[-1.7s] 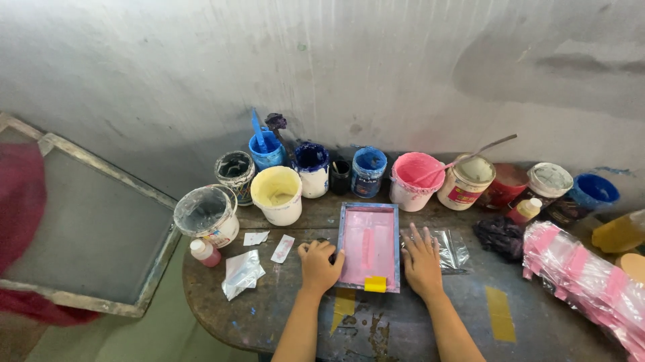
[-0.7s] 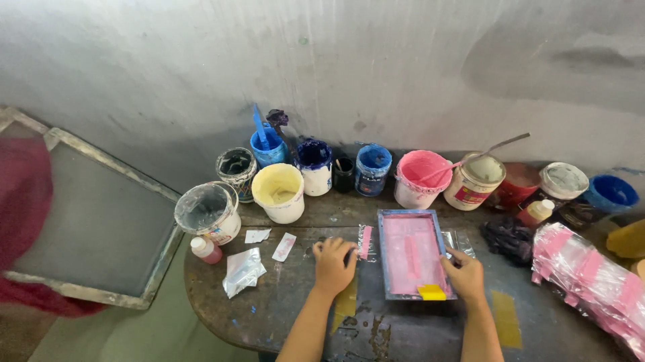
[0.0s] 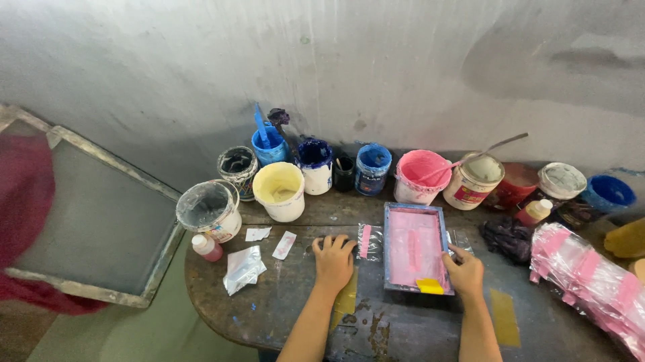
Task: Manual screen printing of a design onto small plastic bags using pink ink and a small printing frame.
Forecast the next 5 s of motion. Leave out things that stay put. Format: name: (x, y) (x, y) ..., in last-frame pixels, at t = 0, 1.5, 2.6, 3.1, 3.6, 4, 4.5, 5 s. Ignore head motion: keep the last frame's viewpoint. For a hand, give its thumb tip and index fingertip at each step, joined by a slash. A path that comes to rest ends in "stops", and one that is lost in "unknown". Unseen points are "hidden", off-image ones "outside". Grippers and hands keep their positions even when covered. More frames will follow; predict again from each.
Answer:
small blue screen printing frame with pink mesh: (416, 248) (379, 241) (384, 236) (385, 241) stops
clear plastic bag strip with pink print: (453, 241) (432, 243) stops
left hand: (348, 252)/(356, 244) (330, 248)/(336, 243) stops
right hand: (445, 255)/(449, 246) (405, 248)/(408, 239) (407, 242)/(410, 234) (408, 248)/(413, 242) (406, 246)/(410, 240) stops

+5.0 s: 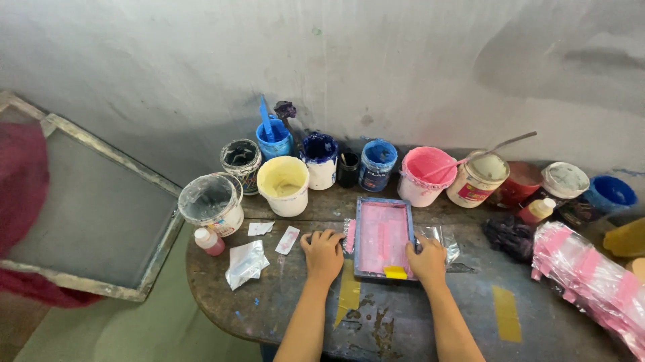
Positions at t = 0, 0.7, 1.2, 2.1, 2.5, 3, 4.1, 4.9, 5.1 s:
small yellow squeegee: (395, 271) (395, 271) (396, 272) (381, 244) (391, 239) (394, 229) (380, 243) (385, 233) (385, 262)
left hand: (336, 242)/(344, 240) (336, 244)/(345, 240) (359, 250)/(359, 236) (359, 249)/(359, 237) (370, 266)/(360, 234) (376, 276)/(359, 234) stops
right hand: (408, 244)/(414, 233) (408, 245)/(414, 235) (399, 267)/(398, 255) (388, 249)/(379, 243) (397, 240)/(390, 237) (399, 232)/(396, 229) (384, 251)/(378, 241) (392, 240)/(383, 234) (399, 270)/(386, 263)

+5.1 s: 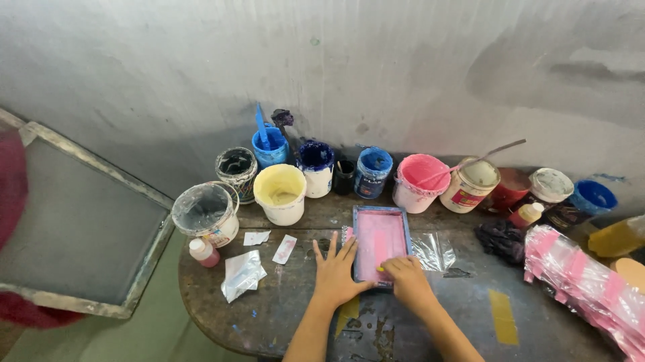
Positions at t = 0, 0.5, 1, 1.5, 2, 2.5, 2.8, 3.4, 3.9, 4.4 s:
small yellow squeegee: (382, 268) (373, 213) (372, 266) (367, 225) (372, 276) (378, 236) (381, 272) (388, 217) (392, 251) (376, 271)
left hand: (378, 283)/(357, 242) (378, 284)/(357, 242) (379, 284)/(357, 240) (379, 288)/(357, 241) (381, 286)/(358, 241) (379, 286)/(358, 243) (382, 285)/(359, 245) (360, 236)/(362, 220) (358, 236)/(361, 221) (354, 242)/(358, 216)
right hand: (396, 277)/(383, 270) (369, 217)/(372, 215) (382, 276)/(373, 268) (377, 232)/(363, 226) (380, 281)/(372, 279) (383, 241)/(375, 236) (393, 278)/(380, 272) (397, 219)/(388, 216) (404, 256)/(391, 249) (387, 282)/(378, 273)

